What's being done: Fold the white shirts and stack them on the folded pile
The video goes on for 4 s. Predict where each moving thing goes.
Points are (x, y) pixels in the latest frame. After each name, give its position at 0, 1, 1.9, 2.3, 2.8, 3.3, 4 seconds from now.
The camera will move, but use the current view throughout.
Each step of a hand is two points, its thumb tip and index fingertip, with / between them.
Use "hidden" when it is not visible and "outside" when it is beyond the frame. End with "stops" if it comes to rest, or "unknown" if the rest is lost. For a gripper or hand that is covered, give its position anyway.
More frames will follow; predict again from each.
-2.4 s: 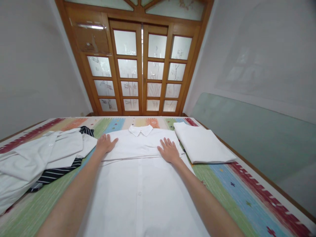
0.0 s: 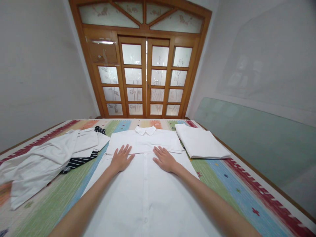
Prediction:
white collared shirt: (146, 172) (146, 172) (146, 172) (146, 178) (146, 158) (143, 153) (144, 157)
left hand: (133, 155)/(131, 147) (122, 224)/(129, 195) unknown
right hand: (154, 158)/(153, 150) (177, 232)/(163, 210) (223, 236)/(213, 215) (236, 234)/(221, 222) (196, 152)/(196, 154) (173, 138)/(172, 135) (175, 145)/(172, 144)

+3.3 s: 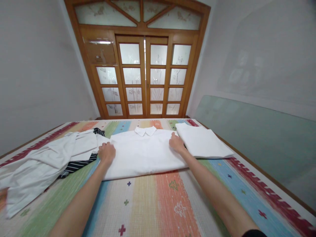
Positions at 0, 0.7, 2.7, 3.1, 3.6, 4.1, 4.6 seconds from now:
white collared shirt: (144, 154) (145, 158) (146, 175) (145, 175) stops
right hand: (174, 138)/(173, 135) (176, 145)/(173, 145) (184, 147)/(182, 146) (184, 146)/(183, 144) (182, 145)/(180, 144) (173, 152)/(173, 148) (164, 159)/(166, 151)

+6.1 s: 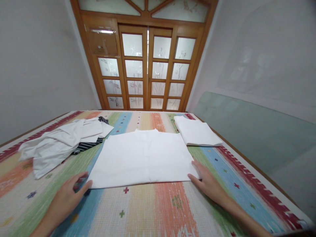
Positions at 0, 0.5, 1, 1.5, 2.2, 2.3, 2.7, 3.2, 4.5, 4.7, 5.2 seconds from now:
left hand: (91, 180)/(89, 176) (89, 180)/(87, 176) (92, 181)/(87, 177) (93, 175)/(86, 173) (125, 177)/(128, 160) (126, 176)/(129, 160) (156, 193)/(161, 170) (149, 188)/(157, 179) (116, 141)/(120, 138) (119, 140)/(117, 136) (128, 142)/(126, 135)
right hand: (191, 174)/(191, 162) (198, 174)/(198, 171) (197, 173)/(198, 170) (200, 171)/(198, 166) (163, 146)/(162, 140) (159, 142)/(159, 136) (138, 138)/(140, 133) (139, 138)/(142, 133) (164, 142)/(162, 132) (163, 145)/(160, 139) (161, 144)/(160, 137)

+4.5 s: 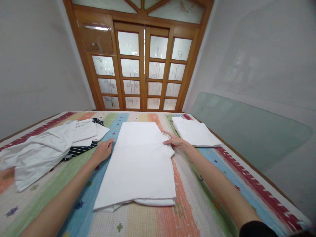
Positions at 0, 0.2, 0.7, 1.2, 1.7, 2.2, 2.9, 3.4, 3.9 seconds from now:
white collared shirt: (140, 160) (140, 160) (140, 159) (142, 158) (145, 138) (145, 141) (146, 157) stops
left hand: (113, 144)/(116, 140) (115, 143)/(113, 139) (125, 145)/(123, 137) (124, 137)/(121, 132) (117, 117)/(114, 119) (109, 100)/(112, 108) (126, 146)/(121, 150) (127, 162)/(127, 162) unknown
right hand: (163, 144)/(161, 133) (162, 148)/(159, 141) (160, 146)/(158, 138) (163, 135)/(162, 128) (173, 117)/(174, 114) (186, 105)/(188, 107) (167, 136)/(167, 133) (169, 154)/(172, 147) (169, 155)/(174, 146)

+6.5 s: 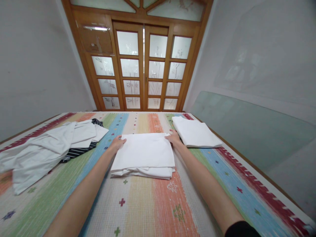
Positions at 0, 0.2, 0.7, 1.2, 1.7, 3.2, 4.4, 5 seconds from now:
left hand: (127, 140)/(124, 137) (123, 142)/(121, 134) (141, 140)/(142, 136) (135, 139)/(132, 134) (130, 139)/(126, 135) unknown
right hand: (164, 138)/(169, 130) (168, 136)/(169, 128) (143, 141)/(144, 136) (152, 139)/(157, 133) (155, 138)/(164, 134) (156, 138)/(163, 134) (148, 148)/(152, 139) (136, 183)/(134, 166)

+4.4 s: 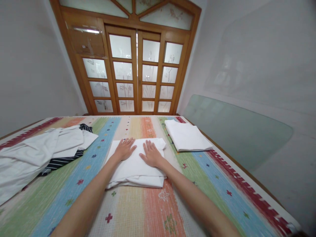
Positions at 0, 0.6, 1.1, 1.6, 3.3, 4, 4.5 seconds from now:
white collared shirt: (136, 161) (136, 161) (133, 159) (134, 158) (134, 158) (136, 160) (164, 142)
left hand: (135, 147)/(135, 140) (134, 146)/(134, 140) (127, 150)/(124, 143) (126, 172)/(118, 161) (114, 158)/(112, 154) (123, 160)/(124, 154) (150, 145)/(147, 135)
right hand: (140, 154)/(144, 144) (126, 194)/(124, 174) (150, 170)/(142, 169) (160, 149)/(155, 150) unknown

